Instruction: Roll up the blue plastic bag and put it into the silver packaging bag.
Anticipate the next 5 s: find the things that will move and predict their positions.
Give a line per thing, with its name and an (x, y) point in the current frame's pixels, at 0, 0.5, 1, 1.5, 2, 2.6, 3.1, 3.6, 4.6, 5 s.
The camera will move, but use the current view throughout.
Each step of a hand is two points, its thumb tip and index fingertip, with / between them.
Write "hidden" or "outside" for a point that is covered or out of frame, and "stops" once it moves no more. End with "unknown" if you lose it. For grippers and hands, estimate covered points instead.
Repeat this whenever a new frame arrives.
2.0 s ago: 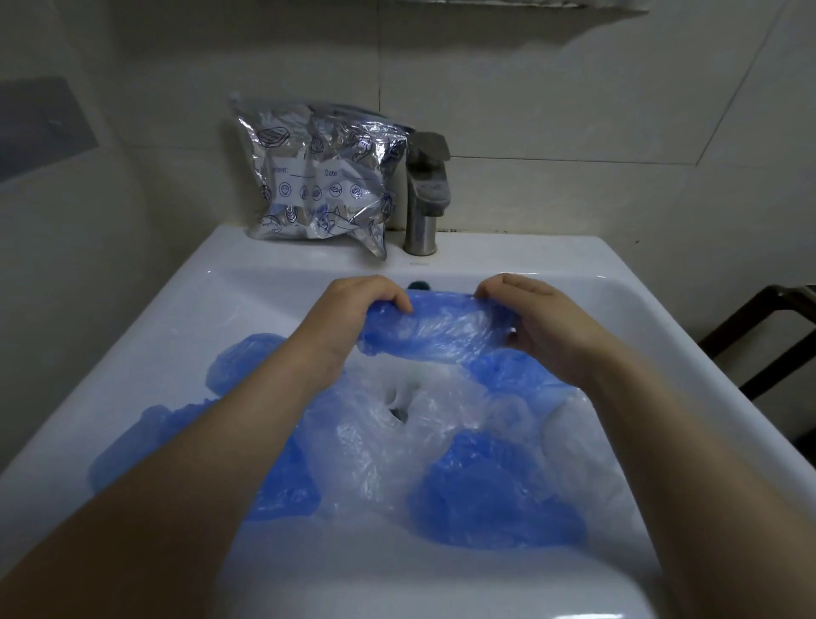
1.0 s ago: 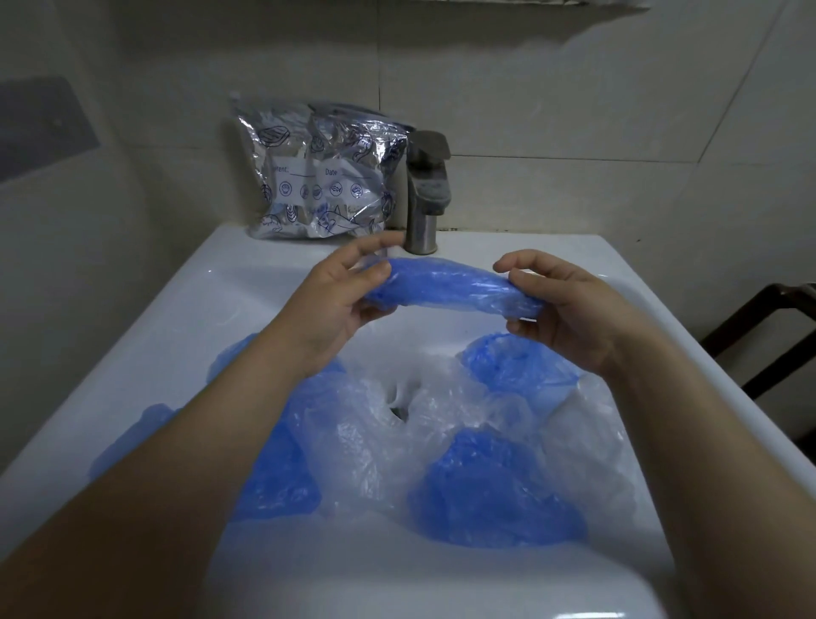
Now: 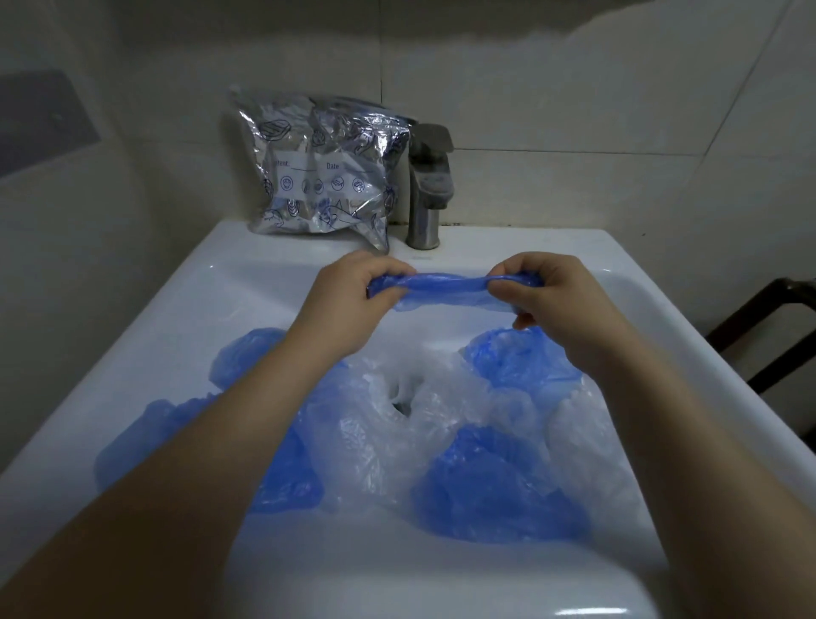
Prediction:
blue plastic bag: (449, 290) (427, 252) (390, 271) (401, 263) (397, 264) (439, 254) (462, 286) (468, 325) (445, 283) (443, 257)
left hand: (400, 280)/(413, 263) (337, 223)/(374, 251) (365, 247)/(378, 250) (412, 286)/(426, 281) (407, 287)/(422, 284) (445, 299)/(446, 293) (452, 329)/(460, 312) (422, 339)/(450, 308) (431, 322)/(452, 272) (422, 299)/(445, 257)
right hand: (488, 285)/(485, 285) (478, 274)/(479, 286) (438, 296)/(437, 307) (420, 311)/(428, 311) (424, 324)/(415, 317) (435, 300)/(443, 297) (471, 279)/(492, 258) (503, 301)/(482, 317) (466, 285)/(468, 250) (441, 301)/(431, 290)

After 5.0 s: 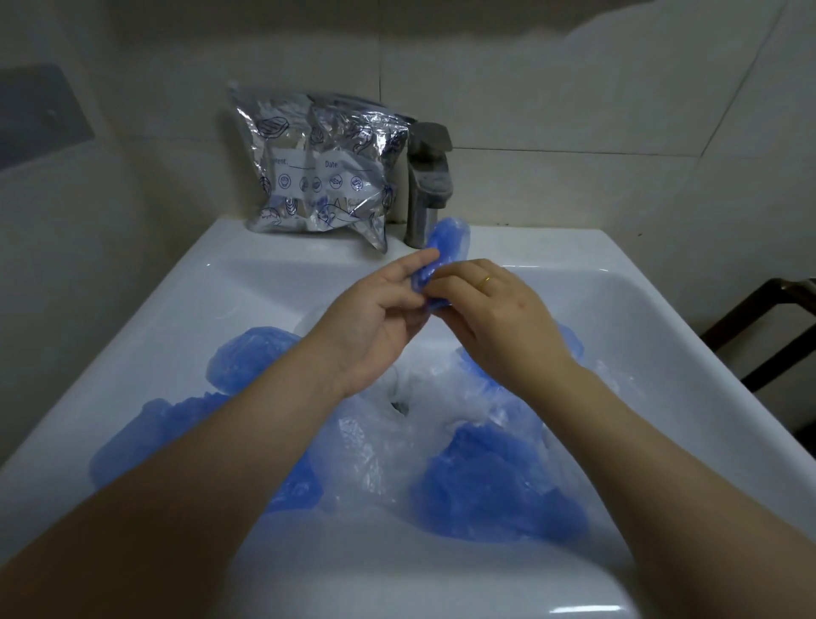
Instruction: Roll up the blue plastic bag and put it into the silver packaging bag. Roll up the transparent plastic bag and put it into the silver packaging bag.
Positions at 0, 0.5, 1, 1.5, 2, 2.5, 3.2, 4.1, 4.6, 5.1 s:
blue plastic bag: (442, 255) (430, 282) (434, 273) (422, 275) (440, 299) (441, 317) (388, 119) hidden hidden hidden
left hand: (421, 297)/(445, 255) (422, 293)/(427, 289) (428, 298)/(434, 284) (418, 268)/(437, 275) (439, 303)/(445, 286) (431, 324)/(442, 316) (340, 141)/(342, 105) (309, 125)/(309, 125) (301, 105)/(302, 110) (336, 144)/(321, 153)
right hand: (440, 299)/(430, 288) (425, 305)/(432, 301) (446, 286)/(464, 278) (433, 299)/(429, 294) (450, 278)/(455, 278) (441, 297)/(431, 264) (405, 124)/(400, 111) (341, 129)/(340, 145) (338, 172)/(354, 191) (368, 346)/(365, 311)

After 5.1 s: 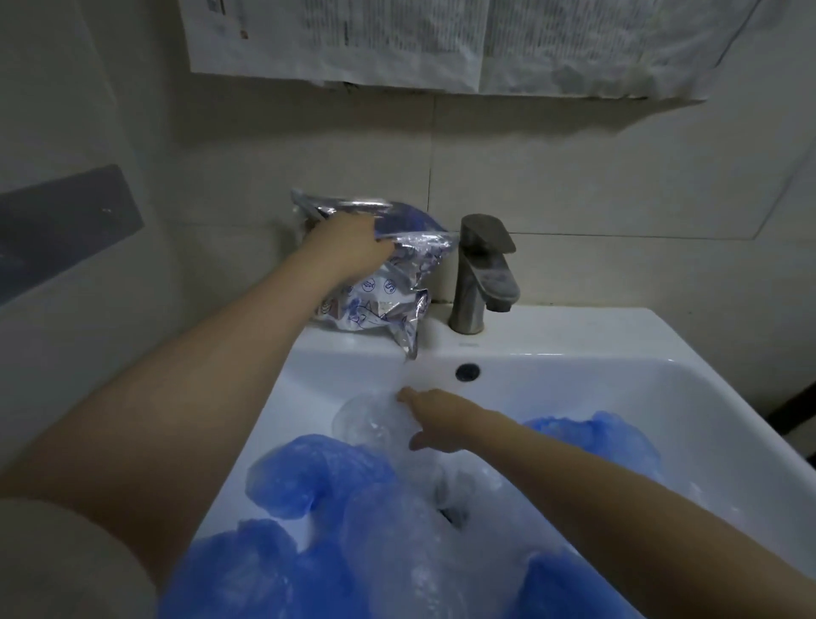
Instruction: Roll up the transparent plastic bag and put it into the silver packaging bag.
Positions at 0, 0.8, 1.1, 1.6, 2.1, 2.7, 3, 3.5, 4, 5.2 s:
transparent plastic bag: (380, 426) (459, 381) (514, 393) (510, 390) (514, 460) (515, 528) (506, 485) (517, 445) (562, 480) (585, 415)
left hand: (387, 238)/(371, 247) (478, 325)/(469, 309) (452, 334)/(453, 351) (453, 361)/(460, 368) (468, 393)/(503, 374) (475, 458)/(482, 454) (443, 406)/(439, 398) (414, 381)/(412, 387) (428, 377)/(415, 373) (471, 359)/(509, 388)
right hand: (411, 442)/(405, 399) (467, 324)/(474, 341) (540, 333)/(529, 318) (476, 441)/(485, 376) (526, 439)/(496, 435) (541, 448)/(518, 458) (542, 440)/(547, 432) (588, 393)/(589, 402) (604, 395)/(608, 424) (542, 463)/(477, 437)

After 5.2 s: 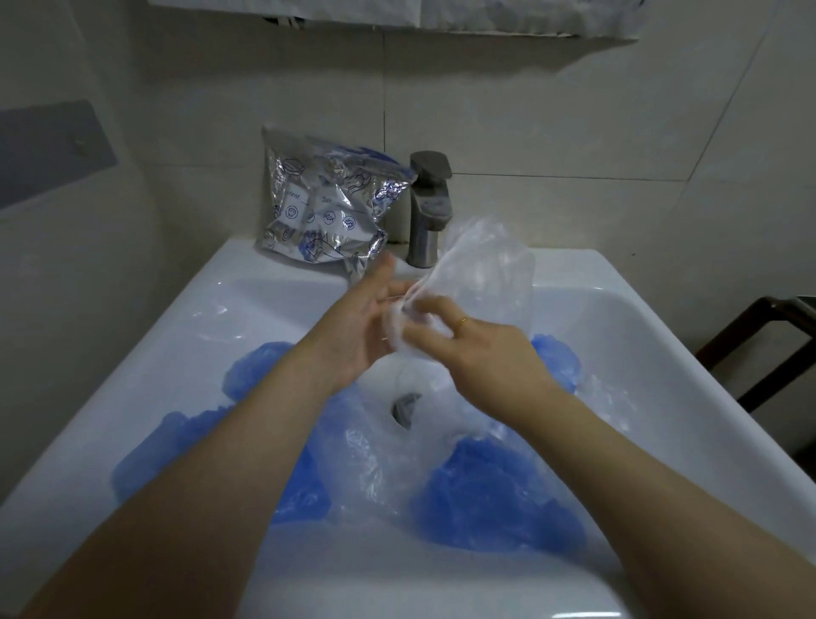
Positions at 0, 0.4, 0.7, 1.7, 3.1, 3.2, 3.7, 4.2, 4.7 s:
transparent plastic bag: (469, 281) (438, 267) (431, 260) (457, 259) (471, 249) (472, 240) (477, 367) (466, 339) (470, 351)
left hand: (397, 258)/(435, 289) (409, 282)/(424, 284) (391, 262)/(410, 251) (414, 311)/(428, 314) (416, 304)/(429, 287) (411, 311)/(437, 291) (435, 301)/(413, 348) (419, 320)/(428, 283) (414, 315)/(424, 322)
right hand: (458, 346)/(405, 327) (401, 378)/(395, 355) (484, 282)/(513, 268) (492, 325)/(470, 304) (513, 292)/(506, 274) (529, 290)/(531, 276) (503, 299)/(515, 358) (510, 317)/(495, 290) (514, 309)/(508, 319)

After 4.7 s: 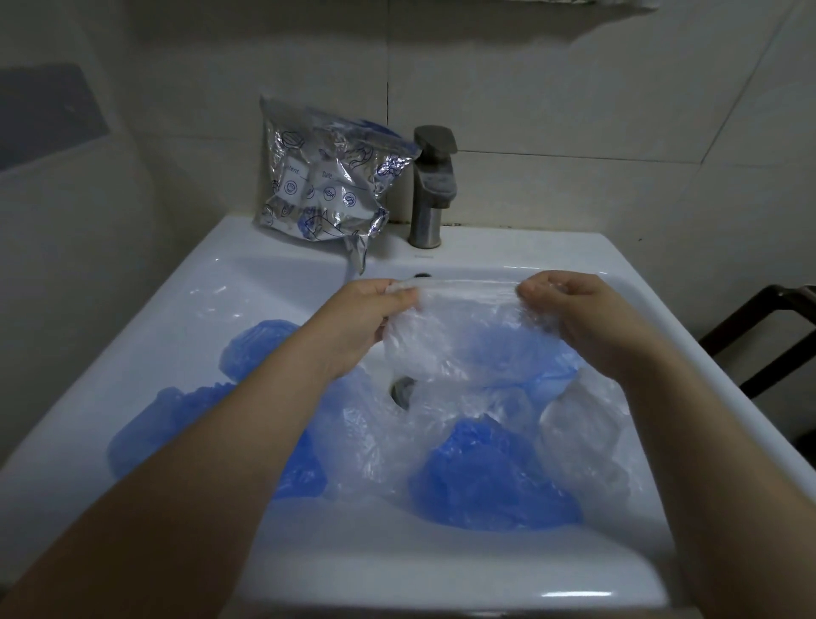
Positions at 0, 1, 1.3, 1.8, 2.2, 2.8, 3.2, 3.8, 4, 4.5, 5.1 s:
transparent plastic bag: (472, 332) (459, 324) (455, 323) (444, 323) (446, 321) (461, 314) (460, 322) (458, 311) (462, 314) (460, 318) (466, 300)
left hand: (415, 295)/(425, 301) (426, 303)/(431, 271) (416, 294)/(416, 297) (414, 299)/(431, 279) (415, 311)/(422, 277) (410, 293)/(427, 279) (439, 295)/(427, 302) (423, 301)/(429, 290) (422, 302)/(422, 310) (440, 295)/(430, 319) (430, 307)/(446, 280)
right hand: (517, 290)/(511, 300) (504, 295)/(498, 293) (501, 293)/(491, 293) (498, 292)/(477, 305) (479, 309)/(479, 309) (508, 294)/(516, 288) (500, 304)/(495, 312) (499, 299)/(499, 306) (510, 301)/(511, 306) (493, 289)/(500, 306) (493, 296)/(502, 298)

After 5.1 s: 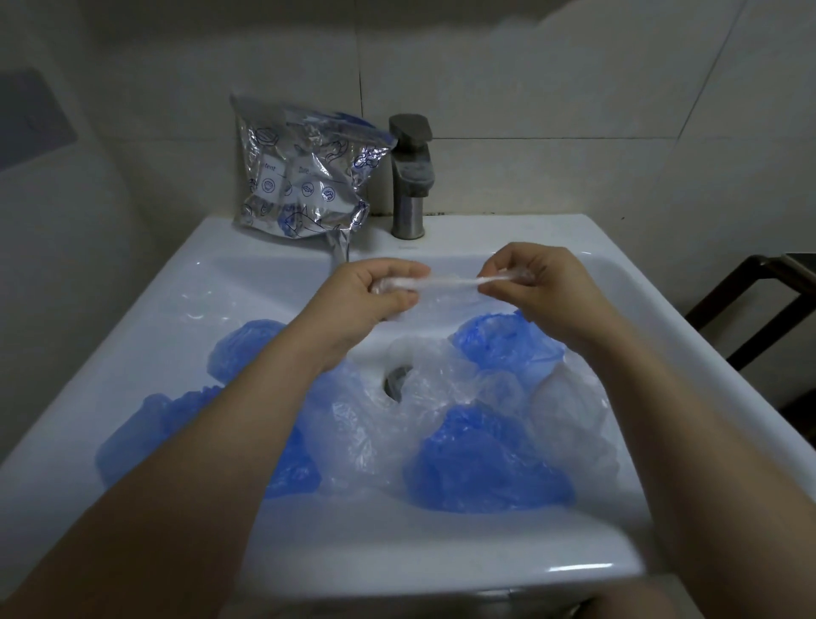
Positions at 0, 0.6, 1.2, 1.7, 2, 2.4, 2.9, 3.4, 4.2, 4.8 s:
transparent plastic bag: (449, 288) (449, 302) (427, 265) (409, 265) (397, 262) (374, 263) (405, 274) (453, 305) (475, 301) (468, 303)
left hand: (414, 298)/(428, 270) (398, 296)/(431, 290) (392, 262)/(382, 234) (372, 232)/(380, 233) (421, 258)/(439, 281) (404, 267)/(403, 274) (435, 282)/(435, 303) (434, 362)/(439, 355) (423, 333)/(442, 308) (413, 314)/(465, 282)
right hand: (476, 283)/(484, 284) (492, 283)/(489, 272) (480, 281)/(467, 261) (455, 297)/(452, 324) (439, 295)/(433, 320) (429, 309)/(422, 306) (431, 310)/(447, 329) (475, 297)/(479, 232) (488, 283)/(500, 284) (488, 304)/(477, 292)

